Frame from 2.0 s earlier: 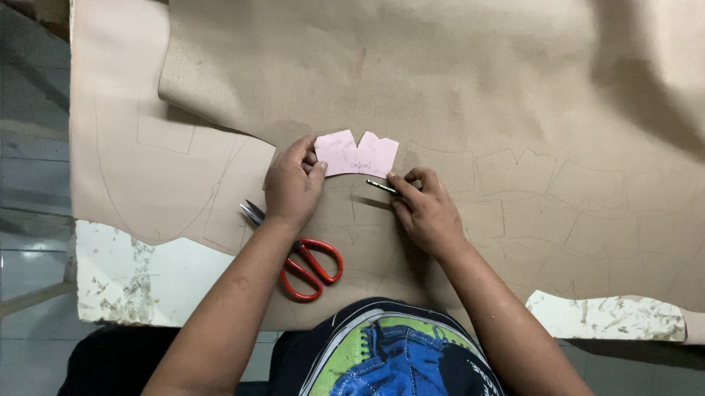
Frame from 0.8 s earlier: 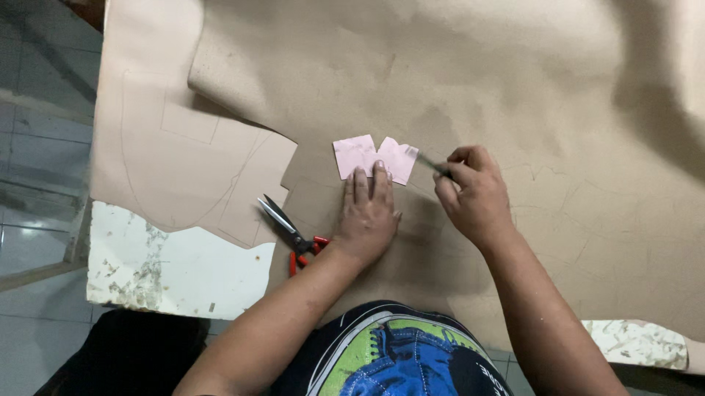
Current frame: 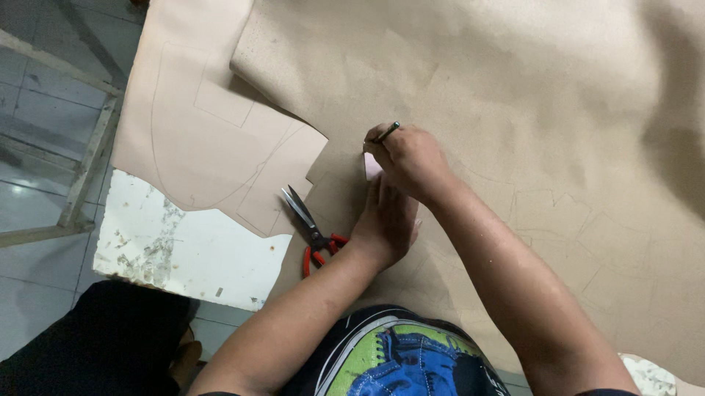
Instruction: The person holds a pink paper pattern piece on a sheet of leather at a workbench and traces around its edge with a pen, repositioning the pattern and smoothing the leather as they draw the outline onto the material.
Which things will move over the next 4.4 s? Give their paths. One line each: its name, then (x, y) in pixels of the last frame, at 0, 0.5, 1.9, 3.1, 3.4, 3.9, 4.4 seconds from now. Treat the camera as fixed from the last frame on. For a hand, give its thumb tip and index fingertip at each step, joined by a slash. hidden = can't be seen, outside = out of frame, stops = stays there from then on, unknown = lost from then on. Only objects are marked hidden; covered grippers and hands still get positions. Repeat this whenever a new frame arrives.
pink paper pattern piece: (372, 167) (394, 161) (403, 164) (416, 167) (404, 167) stops
dark green pen: (384, 134) (424, 134) (483, 164) (439, 201) (384, 271) (342, 260) (443, 277)
red-handled scissors: (316, 239) (316, 239) (316, 239) (316, 239) (316, 239) (333, 259) (410, 274)
left hand: (419, 224)/(410, 176) (417, 220)/(413, 177) (416, 221)/(420, 178) (414, 162)/(414, 163) (357, 277)/(365, 254) (281, 251)/(272, 228) (271, 80)/(233, 8)
right hand: (363, 144)/(368, 139) (400, 138)/(404, 134) (462, 163)/(465, 159) (407, 199)/(404, 196) (393, 281)/(389, 263) (349, 269)/(361, 249) (431, 285)/(451, 270)

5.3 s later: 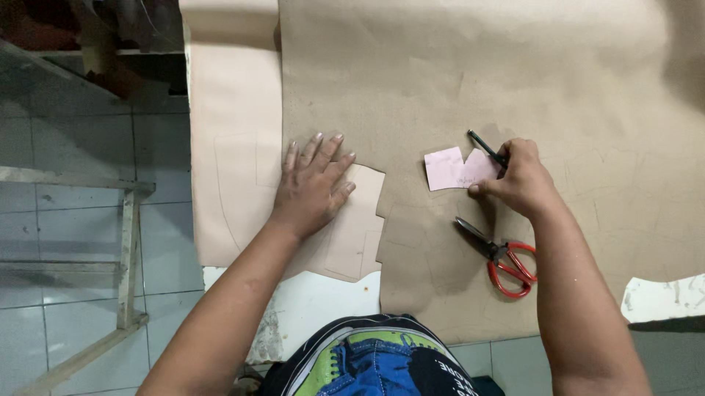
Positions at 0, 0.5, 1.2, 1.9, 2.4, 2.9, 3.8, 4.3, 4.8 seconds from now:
pink paper pattern piece: (462, 171) (422, 154) (379, 176) (378, 180) (375, 180) (360, 181) (331, 138) stops
dark green pen: (488, 150) (495, 157) (426, 163) (426, 167) (414, 166) (420, 142) (390, 94) (386, 124) (385, 129)
large tan leather sheet: (512, 148) (510, 155) (460, 147) stops
left hand: (350, 187)/(350, 156) (335, 181)/(335, 157) (346, 200)/(339, 177) (341, 203)/(338, 183) (340, 202)/(337, 181) (334, 190)/(330, 165) (301, 162)/(286, 124) (301, 164)/(288, 119) (295, 161)/(281, 118)
right hand: (471, 186)/(503, 152) (459, 175)/(460, 165) (406, 195)/(422, 161) (414, 198)/(413, 167) (409, 197)/(412, 157) (403, 172)/(407, 164) (363, 122)/(371, 114) (371, 156)/(379, 126) (372, 158)/(380, 128)

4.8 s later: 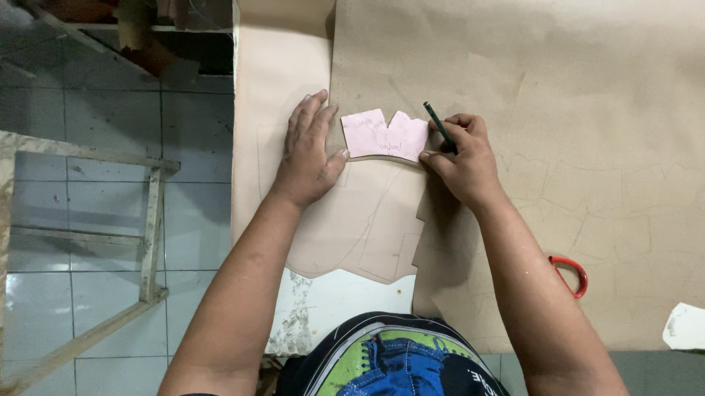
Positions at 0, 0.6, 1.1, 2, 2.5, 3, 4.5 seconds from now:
pink paper pattern piece: (386, 136) (390, 137) (391, 136) (390, 135) (393, 135) (365, 122) (385, 134)
dark green pen: (441, 126) (445, 127) (444, 127) (443, 130) (503, 64) (369, 128) (429, 105)
left hand: (343, 154)/(333, 109) (353, 156)/(348, 123) (352, 156)/(340, 117) (386, 170)/(397, 149) (422, 200)/(418, 156) (420, 199)/(415, 161) (417, 192)/(419, 155)
right hand: (423, 157)/(435, 125) (428, 155)/(438, 125) (428, 156)/(440, 125) (425, 159)/(435, 130) (465, 81)/(463, 79) (355, 143)/(364, 144) (408, 114)/(412, 113)

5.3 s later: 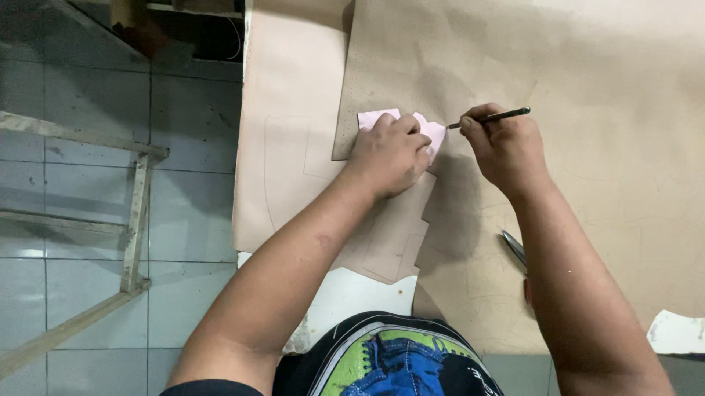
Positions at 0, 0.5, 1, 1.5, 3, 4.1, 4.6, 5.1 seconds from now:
pink paper pattern piece: (409, 123) (428, 143) (432, 134) (430, 138) (483, 133) (474, 143) (475, 137) (472, 136)
dark green pen: (489, 118) (473, 179) (418, 159) (409, 171) (553, 119) (532, 124) (529, 137) (522, 137)
left hand: (424, 155)/(421, 150) (441, 111)/(415, 135) (431, 107)/(416, 141) (428, 114)/(416, 143) (433, 159)/(440, 124) (434, 165)/(436, 141) (431, 158)/(430, 129) (428, 159)/(426, 132)
right hand: (464, 121)/(467, 121) (450, 177)/(452, 171) (399, 160)/(400, 154) (388, 173)/(384, 161) (518, 146)/(522, 134) (511, 147)/(513, 146) (512, 150)/(517, 135) (511, 150)/(515, 136)

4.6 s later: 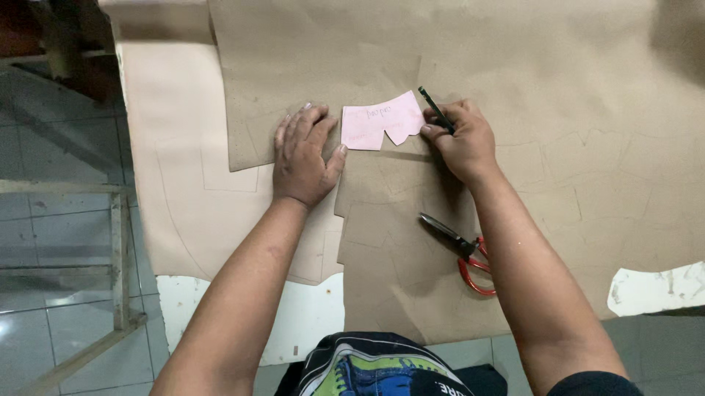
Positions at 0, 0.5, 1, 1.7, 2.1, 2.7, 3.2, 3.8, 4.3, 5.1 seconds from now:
pink paper pattern piece: (382, 121) (380, 120) (382, 123) (379, 123) (378, 121) (386, 92) (395, 117) (382, 120) stops
dark green pen: (437, 111) (433, 113) (420, 107) (415, 107) (414, 108) (441, 70) (437, 63) (413, 66) (413, 69) (434, 116)
left hand: (342, 149)/(335, 121) (339, 151)/(332, 124) (338, 150)/(335, 130) (340, 149)/(338, 130) (336, 150)/(325, 122) (329, 147)/(317, 125) (315, 142)/(317, 124) (344, 149)/(340, 139) (346, 148)/(340, 138) (340, 147)/(334, 141)
right hand: (424, 127)/(426, 111) (424, 127)/(427, 113) (416, 143)/(419, 96) (418, 135)/(410, 87) (417, 133)/(408, 88) (432, 100)/(433, 92) (426, 93)/(428, 88) (410, 96)/(412, 91) (412, 98)/(414, 92) (428, 134)/(431, 121)

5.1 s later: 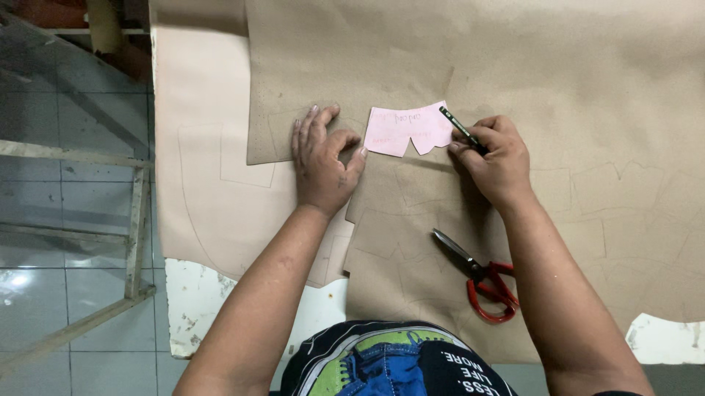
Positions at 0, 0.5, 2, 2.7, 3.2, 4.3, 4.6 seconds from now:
pink paper pattern piece: (409, 128) (406, 128) (408, 128) (375, 139) (382, 127) (427, 122) (427, 121)
dark green pen: (463, 130) (462, 132) (469, 137) (391, 100) (389, 76) (490, 93) (506, 137)
left hand: (362, 151)/(356, 145) (361, 147)/(358, 143) (363, 149)/(363, 147) (424, 182)/(419, 141) (424, 182)/(421, 142) (412, 148)/(433, 129) (416, 146)/(436, 130)
right hand: (454, 148)/(458, 134) (453, 147)/(454, 135) (458, 151)/(459, 139) (373, 120)/(375, 119) (371, 94)/(378, 92) (463, 92)/(468, 92) (477, 133)/(479, 131)

